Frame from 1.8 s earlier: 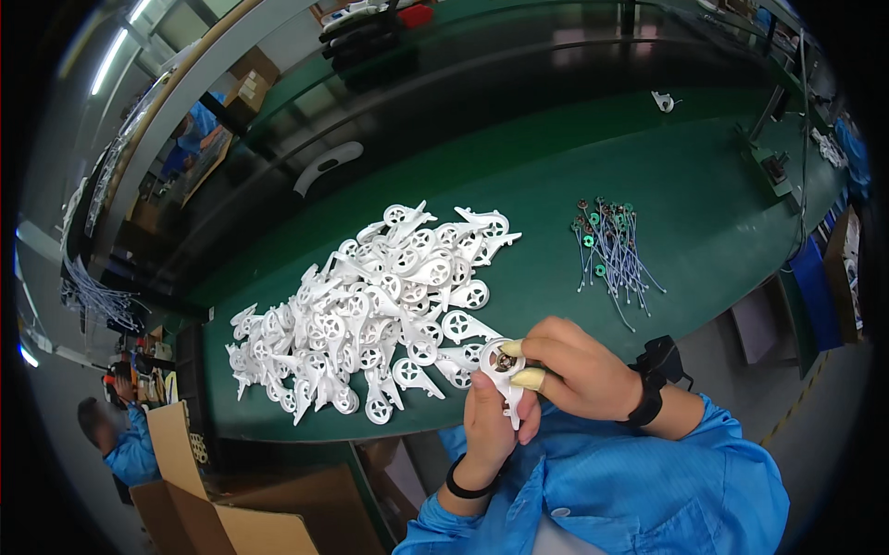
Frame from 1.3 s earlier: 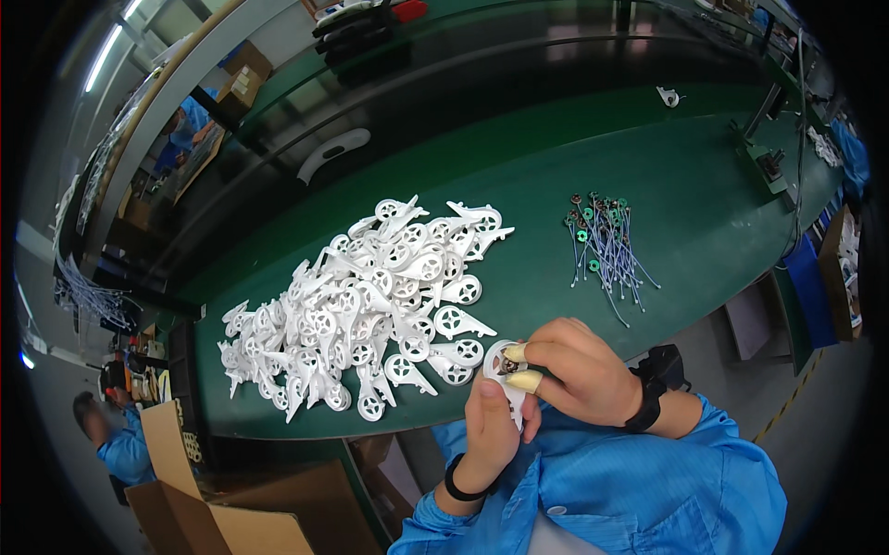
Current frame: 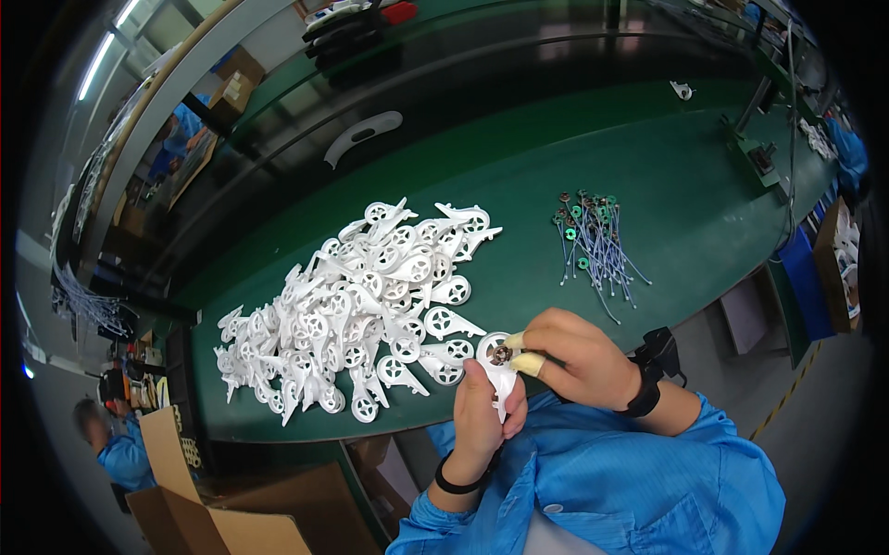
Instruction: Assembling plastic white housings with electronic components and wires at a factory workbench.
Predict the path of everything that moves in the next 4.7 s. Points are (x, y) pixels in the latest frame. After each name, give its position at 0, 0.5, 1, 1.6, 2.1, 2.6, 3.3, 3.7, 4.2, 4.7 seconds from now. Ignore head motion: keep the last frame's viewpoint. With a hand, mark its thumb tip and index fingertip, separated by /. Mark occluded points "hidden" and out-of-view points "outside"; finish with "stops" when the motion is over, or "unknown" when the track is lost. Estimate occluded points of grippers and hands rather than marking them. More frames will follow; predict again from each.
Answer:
white plastic housing 1: (499, 364) (501, 360) (498, 357) (552, 279) (472, 167) (450, 176) stops
white plastic housing 2: (447, 323) (447, 323) (447, 323) (447, 323) (452, 317) (522, 347) (497, 334) (497, 347) (510, 355) (513, 358)
small circuit board with wire 2: hidden hidden hidden hidden hidden (567, 205) (591, 305) (555, 324) (520, 356) (523, 355)
left hand: (461, 360)/(519, 360) (477, 360)/(523, 361) (481, 362)/(515, 350) (479, 360)/(464, 335) (477, 338)/(465, 316) (511, 361)/(514, 346) (517, 355)/(485, 332) (521, 366)/(488, 341) (530, 379)/(504, 339) (530, 378)/(502, 341)
right hand: (529, 360)/(517, 341) (528, 359)/(518, 352) (537, 361)/(522, 353) (567, 274)/(577, 254) (564, 213)/(563, 197) (572, 220)/(572, 210) (596, 320)/(594, 290) (560, 342)/(561, 316) (525, 368)/(531, 348) (532, 365)/(531, 345)

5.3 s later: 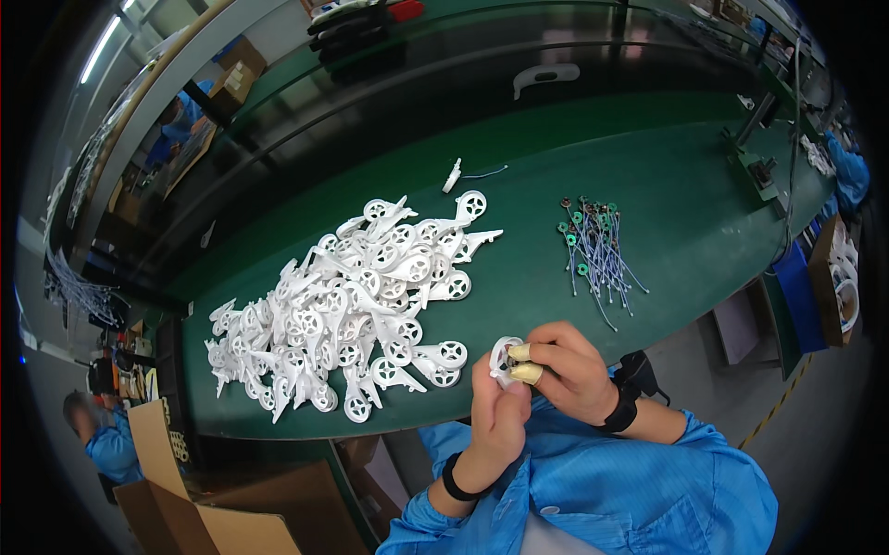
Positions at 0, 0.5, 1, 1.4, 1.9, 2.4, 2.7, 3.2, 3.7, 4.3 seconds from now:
white plastic housing 2: (506, 361) (499, 361) (503, 364) (489, 364) (493, 368) (491, 366) (487, 368) (490, 371) (486, 370) (495, 364)
small circuit board with wire 2: (511, 362) (509, 362) (512, 362) (498, 364) (503, 368) (499, 366) (491, 359) (496, 367) (491, 367) (500, 363)
left hand: (517, 386)/(510, 348) (507, 378)/(508, 349) (526, 379)/(504, 348) (490, 378)/(499, 354) (502, 390)/(500, 359) (514, 383)/(500, 354) (460, 369)/(502, 355) (470, 381)/(496, 354) (471, 383)/(493, 358) (485, 381)/(503, 353)
right hand: (530, 369)/(521, 352) (534, 368)/(522, 356) (529, 367)/(521, 360) (523, 369)/(513, 351) (528, 372)/(521, 363) (528, 368)/(515, 363) (522, 371)/(506, 355) (513, 382)/(506, 360) (517, 382)/(509, 370) (523, 370)/(515, 361)

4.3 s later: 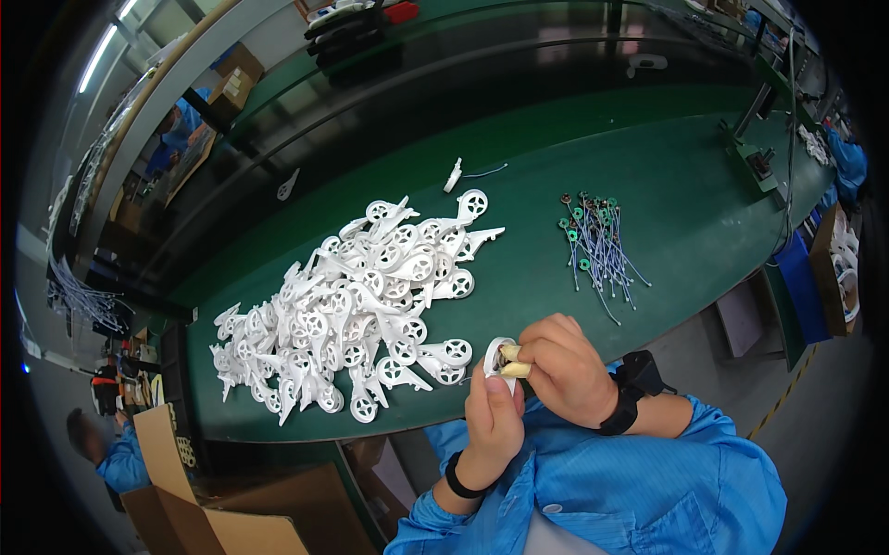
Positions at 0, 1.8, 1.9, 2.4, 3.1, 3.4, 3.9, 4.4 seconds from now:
white plastic housing 1: (453, 176) (453, 176) (456, 179) (471, 119) stops
white plastic housing 2: (500, 362) (549, 95) stops
white plastic housing 3: (450, 352) (450, 352) (450, 352) (450, 352) (450, 352) (450, 351) (469, 325) (457, 291)
small circuit board with wire 3: hidden hidden hidden hidden hidden (645, 256) (627, 238) (691, 257)
left hand: (490, 377)/(507, 349) (509, 382)/(507, 367) (510, 383)/(509, 368) (496, 387)/(497, 379) (451, 384)/(445, 368) (449, 383)/(444, 354) (466, 353)/(453, 320) (467, 312)/(450, 278)
right hand: (528, 366)/(519, 356) (486, 165)/(473, 149) (479, 175)/(463, 161) (558, 125)/(561, 120) (621, 257)/(621, 238) (643, 265)/(643, 244) (631, 247)/(631, 231) (686, 265)/(695, 247)

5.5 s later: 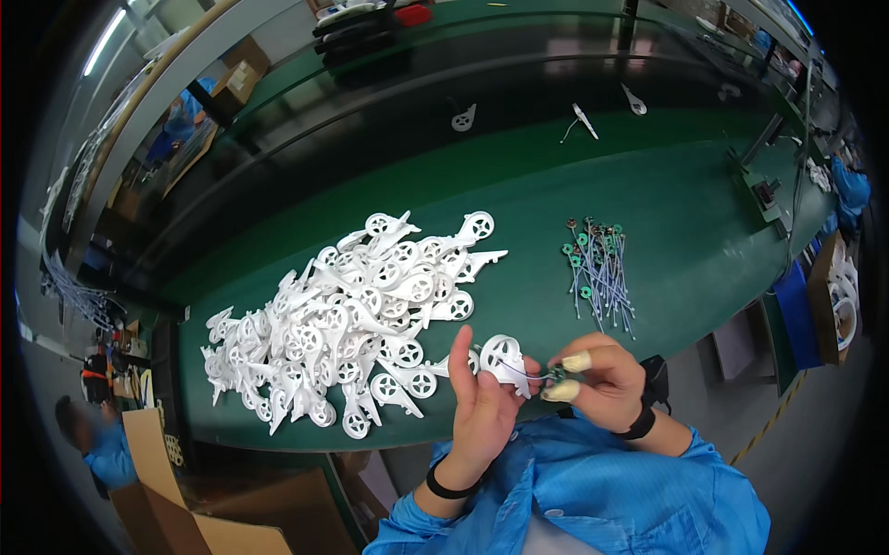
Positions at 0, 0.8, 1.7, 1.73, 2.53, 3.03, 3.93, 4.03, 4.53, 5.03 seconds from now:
white plastic housing 3: (504, 362) (525, 358) (522, 356) (521, 356) (520, 370) (520, 373) (507, 376) stops
small circuit board with wire 3: (556, 375) (537, 357) (530, 358) (529, 357) (525, 362) (524, 370) (514, 371) stops
left hand: (480, 376)/(482, 330) (523, 379)/(515, 335) (522, 369)/(525, 349) (520, 368)/(525, 350) (492, 363)/(533, 362) (504, 378)/(525, 363) (476, 377)/(518, 366) (473, 379)/(516, 366) (492, 389)/(510, 364) (512, 388)/(508, 361)
right hand: (554, 394)/(565, 369) (539, 369)/(540, 350) (544, 361)/(541, 356) (543, 360)/(540, 355) (539, 381)/(532, 358) (541, 379)/(535, 372) (524, 386)/(522, 369) (523, 390)/(521, 371) (534, 384)/(527, 377) (530, 381)/(523, 380)

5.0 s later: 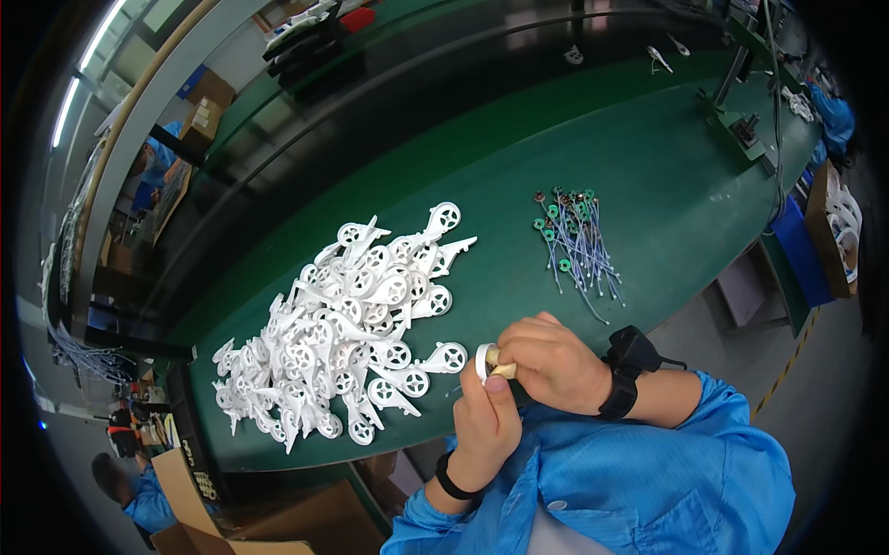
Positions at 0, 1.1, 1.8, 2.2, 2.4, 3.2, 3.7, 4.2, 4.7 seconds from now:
white plastic housing 3: (485, 364) (473, 375) (481, 380) (489, 380) (482, 376) (432, 364) (505, 339) (586, 324) (537, 356)
small circuit board with wire 3: (493, 364) (459, 370) (462, 379) (478, 378) (470, 371) (415, 363) hidden hidden hidden
left hand: (496, 377)/(491, 350) (469, 363)/(515, 366) (500, 374)/(524, 364) (477, 367)/(526, 360) (472, 368)/(522, 361) (474, 364)/(496, 358) (545, 347)/(530, 339) (589, 337)/(558, 323) (546, 345)/(557, 338)
right hand: (515, 367)/(506, 367) (509, 360)/(493, 333) (510, 376)/(491, 358) (525, 357)/(503, 342) (536, 348)/(521, 322) (508, 376)/(495, 360) (545, 349)/(545, 342) (565, 339)/(572, 327) (558, 346)/(549, 310)

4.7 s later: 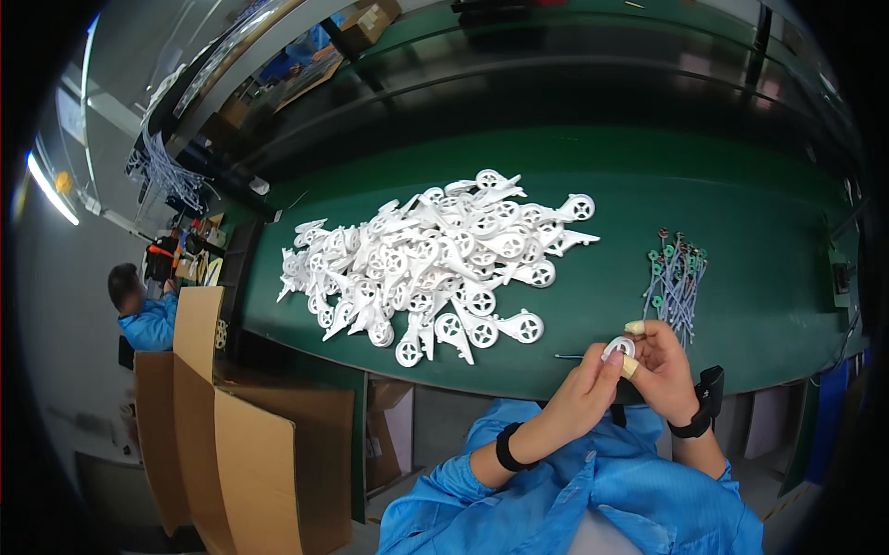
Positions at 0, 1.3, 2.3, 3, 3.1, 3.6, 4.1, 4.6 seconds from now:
white plastic housing 3: (620, 352) (737, 159) stops
white plastic housing 4: (408, 347) (448, 365) (604, 337) (603, 346) (601, 346) (593, 342) (591, 342) (607, 352)
small circuit board with wire 4: hidden (657, 249) (684, 365) (612, 351) (611, 347) (602, 345) (600, 340) (614, 356)
left hand: (613, 356)/(622, 357) (451, 357)/(451, 349) (608, 365)/(609, 333) (606, 370)/(604, 334) (605, 370)/(602, 335) (599, 371)/(592, 332) (588, 363)/(592, 330) (609, 374)/(601, 345)
right hand: (620, 365)/(629, 329) (655, 262)/(658, 251) (696, 378)/(693, 359) (621, 359)/(625, 347) (621, 358)/(626, 343) (609, 360)/(614, 336) (607, 358)/(612, 335) (616, 367)/(619, 358)

